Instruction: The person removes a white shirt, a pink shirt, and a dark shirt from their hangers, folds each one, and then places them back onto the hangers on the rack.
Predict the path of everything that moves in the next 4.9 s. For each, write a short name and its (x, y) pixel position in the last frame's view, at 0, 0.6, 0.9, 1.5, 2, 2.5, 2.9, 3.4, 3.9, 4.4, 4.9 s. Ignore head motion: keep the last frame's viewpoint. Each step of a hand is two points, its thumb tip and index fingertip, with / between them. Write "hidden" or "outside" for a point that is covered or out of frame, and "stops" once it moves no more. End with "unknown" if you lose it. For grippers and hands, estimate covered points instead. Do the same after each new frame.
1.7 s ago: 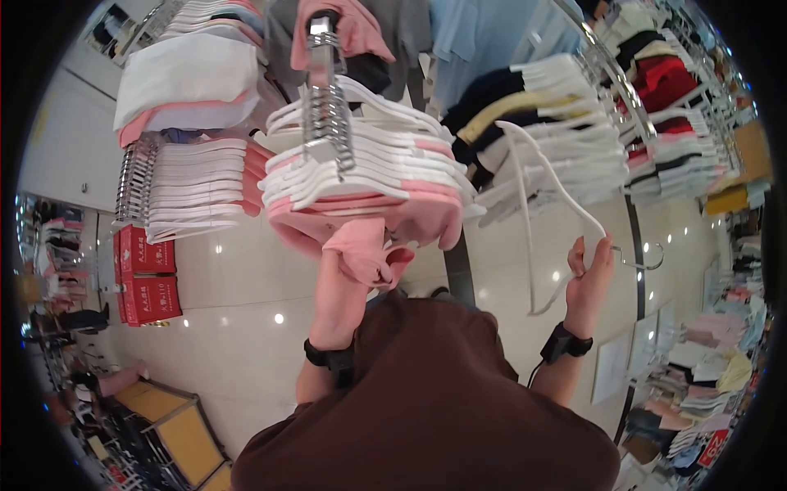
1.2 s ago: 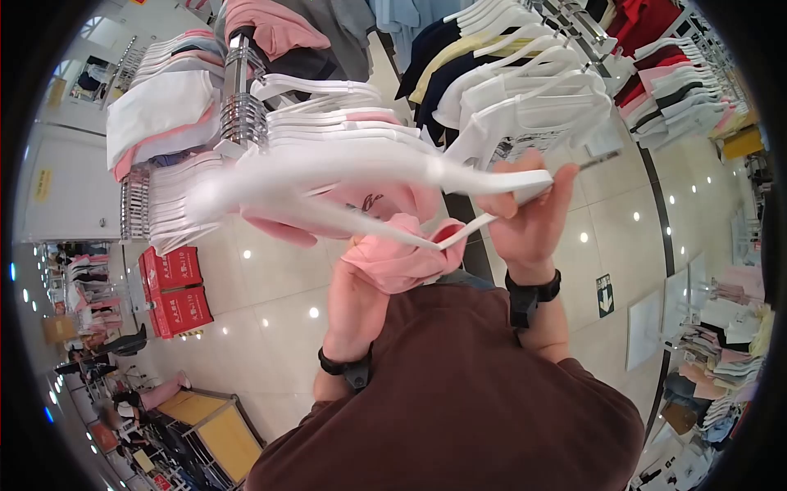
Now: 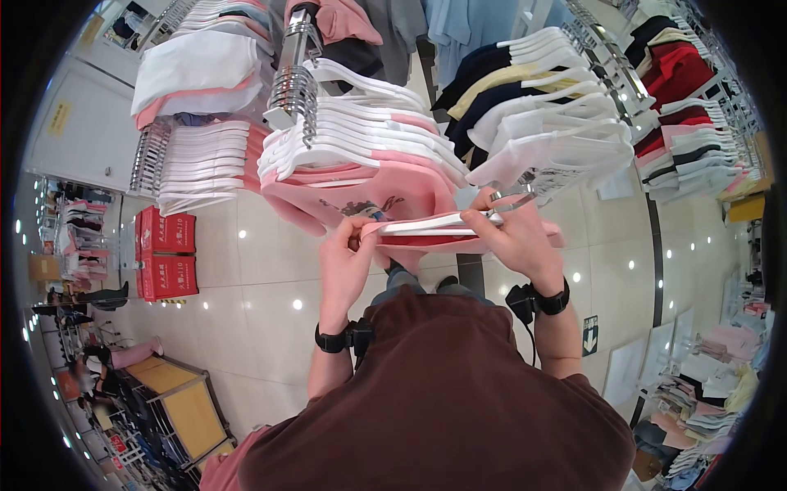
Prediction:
pink shirt: (424, 243) (357, 221) (337, 210) (336, 205) (341, 210) (368, 217) (371, 219) (370, 214) (367, 216) (373, 213) (367, 201)
white hanger: (455, 223) (331, 181) (303, 166) (303, 165) (305, 171) (328, 179) (340, 179) (336, 175) (327, 179) (334, 177) (329, 166)
left hand: (372, 230)/(373, 223) (272, 216)/(276, 208) (252, 205)/(256, 198) (259, 186)/(269, 184) (265, 191)/(273, 192) (265, 200)/(275, 201) (270, 195)/(279, 198) (269, 192)/(279, 195) (264, 191)/(275, 191) (267, 187)/(277, 189) (258, 179)/(261, 175)
right hand: (464, 212)/(473, 213) (336, 160)/(335, 164) (300, 147)/(294, 150) (295, 153)/(300, 149) (299, 161)/(307, 157) (379, 192)/(388, 167) (421, 169)/(418, 179) (418, 162)/(413, 171) (413, 173)/(412, 175) (415, 166)/(415, 174) (369, 59)/(375, 44)

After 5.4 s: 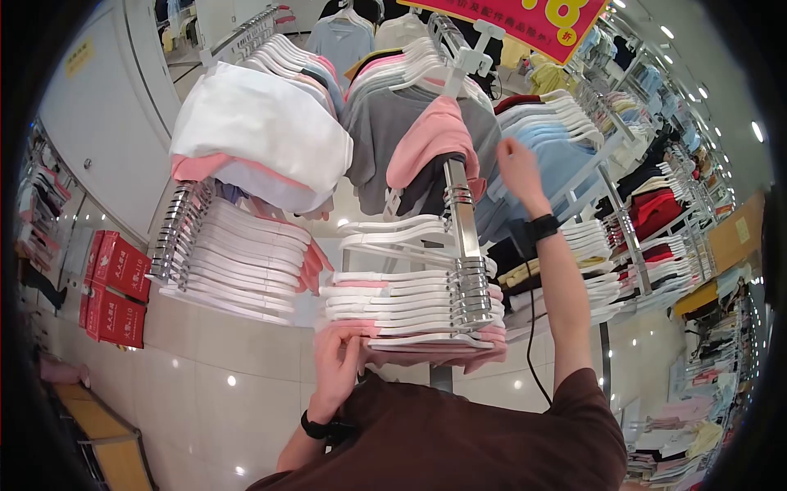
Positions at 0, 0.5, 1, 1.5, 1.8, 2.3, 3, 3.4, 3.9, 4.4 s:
pink shirt: (433, 137) (440, 137) (510, 287) (447, 425) (476, 421) (531, 425) (504, 441) (510, 425) (485, 411) (432, 415)
left hand: (358, 339)/(361, 335) (359, 342)/(363, 338) (348, 343)/(356, 312) (459, 451)/(461, 415) (492, 437)/(477, 400) (535, 462)/(526, 420) (506, 442)/(521, 428) (497, 456)/(495, 425) (442, 426)/(453, 422) (417, 428)/(409, 401)
right hand: (498, 147)/(501, 146) (491, 151)/(484, 142) (533, 375)/(518, 363) (464, 441)/(438, 423) (516, 415)/(493, 396) (555, 418)/(539, 413) (538, 439)/(534, 418) (542, 409)/(531, 404) (539, 396)/(524, 381) (469, 399)/(457, 404)

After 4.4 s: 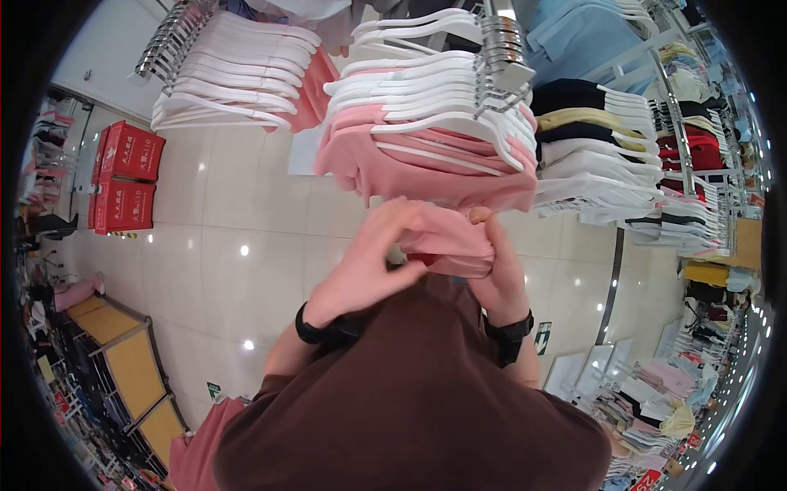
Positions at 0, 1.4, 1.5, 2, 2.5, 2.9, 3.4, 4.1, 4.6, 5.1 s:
pink shirt: (440, 239) (479, 212) (490, 212) (447, 237) (376, 267) (423, 251) (517, 226) (566, 261) (557, 252) (535, 239)
white hanger: hidden (505, 49) (505, 49) (505, 49) (442, 19) (559, 51) (630, 164) (610, 199) (548, 231) (555, 222)
left hand: (418, 244)/(412, 202) (366, 204)/(368, 191) (384, 204)/(383, 198) (379, 227)/(387, 225) (388, 248)/(405, 240) (393, 226)/(407, 211) (491, 189)/(483, 197) (545, 250)/(537, 241) (455, 225)/(456, 205) (445, 195)/(434, 195)
right hand: (491, 217)/(475, 220) (548, 226)/(542, 219) (559, 220)/(553, 214) (562, 126)/(559, 116) (495, 51)/(506, 45) (603, 74)/(603, 69) (656, 227)/(635, 210) (668, 221)/(634, 226) (610, 210)/(586, 223) (563, 221)/(560, 217)

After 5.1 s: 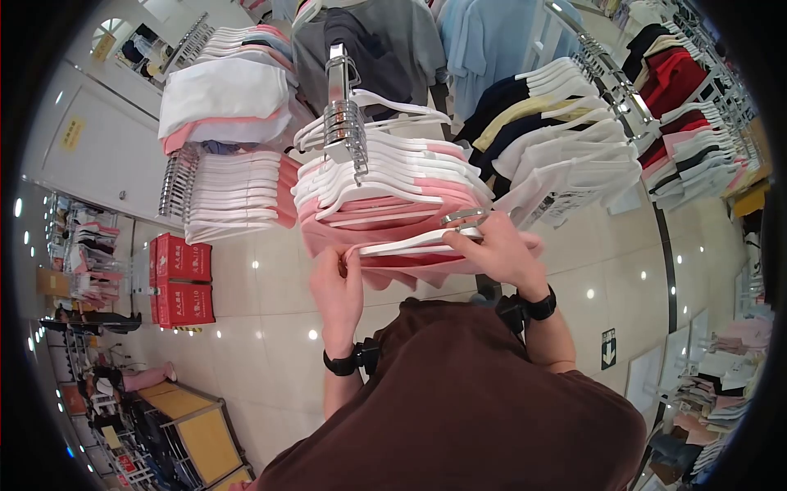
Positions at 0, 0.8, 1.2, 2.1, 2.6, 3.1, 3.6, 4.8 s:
pink shirt: (418, 261) (378, 254) (377, 237) (399, 243) (392, 235) stops
white hanger: (430, 241) (351, 207) (350, 197) (376, 204) (367, 198) stops
dark gray shirt: (350, 37) (350, 37) (350, 37) (350, 37) (350, 37) (351, 46) (335, 31) (340, 43)
left hand: (350, 251)/(349, 253) (279, 246)/(284, 238) (282, 228)/(287, 217) (299, 227)/(305, 228) (304, 241)/(289, 221) (310, 267)/(305, 249) (308, 269)/(309, 253) (323, 265)/(327, 251)
right hand: (448, 235)/(456, 232) (349, 192)/(347, 185) (350, 180)/(346, 176) (451, 207)/(445, 207) (396, 82)/(398, 75) (372, 38)/(379, 34) outside (319, 36)/(352, 32)

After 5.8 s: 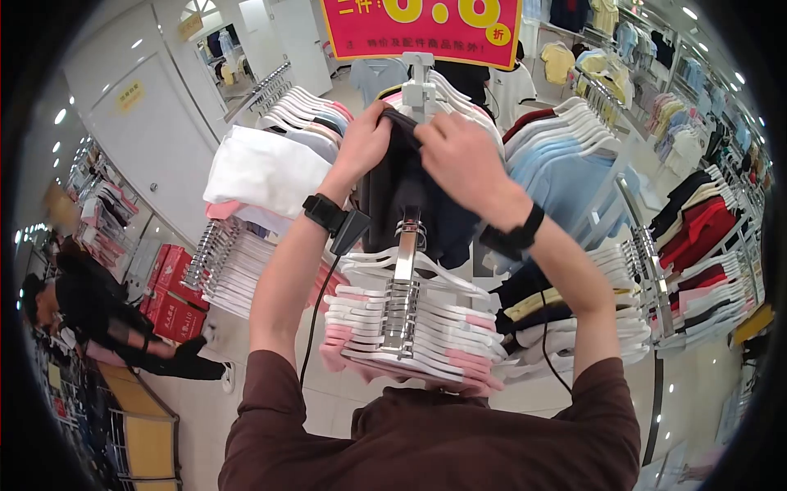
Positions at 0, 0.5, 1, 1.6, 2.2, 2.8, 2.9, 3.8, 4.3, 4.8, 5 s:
dark gray shirt: (400, 153) (398, 118) (316, 122) (204, 349) (238, 414) (343, 445) (343, 456) (340, 456) (344, 452) (350, 439) (342, 430)
navy shirt: (445, 227) (447, 214) (388, 216) (421, 190) (410, 193) stops
left hand: (387, 115)/(390, 111) (370, 55)/(377, 53) (173, 30)/(185, 14) unknown
right hand: (422, 158)/(426, 148) (398, 187)/(397, 157) (397, 180)/(391, 157) (397, 163)/(396, 150) (335, 446)/(311, 399) (388, 424)/(367, 420) (381, 426)/(359, 425) (350, 456)/(355, 438) (350, 444)/(357, 431) stops

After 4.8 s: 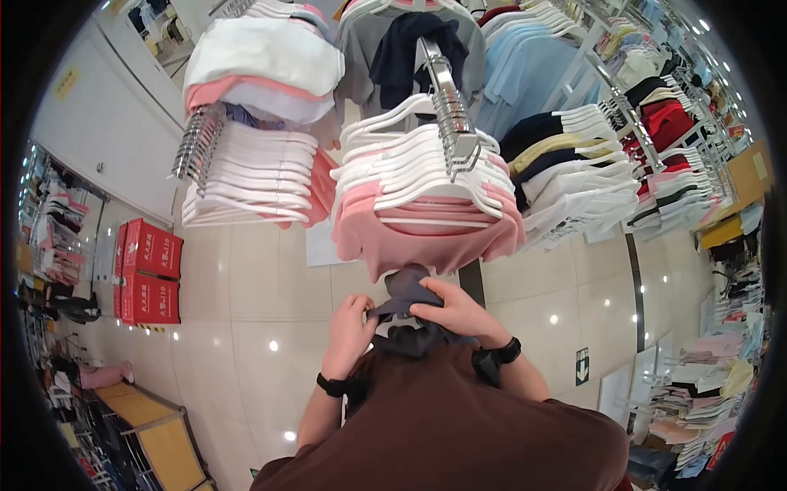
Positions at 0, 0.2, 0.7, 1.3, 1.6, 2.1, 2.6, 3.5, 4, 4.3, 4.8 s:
dark gray shirt: (408, 309) (394, 304) (359, 321) (363, 344) (366, 341) (382, 323) (372, 347) (383, 330) (374, 341) (368, 322) (396, 310)
white hanger: (412, 113) (412, 113) (415, 112) (465, 101) (526, 129) (494, 241) (392, 334) (406, 291) (386, 317) (393, 314) (413, 318)
left hand: (370, 313)/(369, 303) (351, 310)/(349, 302) (359, 314)/(364, 314) (341, 330)/(349, 330) (345, 329)/(350, 330) (357, 310)/(366, 307) (314, 347)/(336, 320) (339, 324)/(351, 303) (313, 331)/(327, 314) (299, 311)/(309, 303) (355, 310)/(351, 312)
right hand: (413, 308)/(414, 298) (415, 306)/(414, 293) (463, 114)/(464, 102) (474, 104)/(478, 102) (569, 142)/(574, 139) (580, 290)/(521, 275) (504, 294)/(456, 318) (516, 279)/(472, 295) (469, 280)/(445, 299) (449, 298)/(455, 308) (425, 320)/(439, 317)

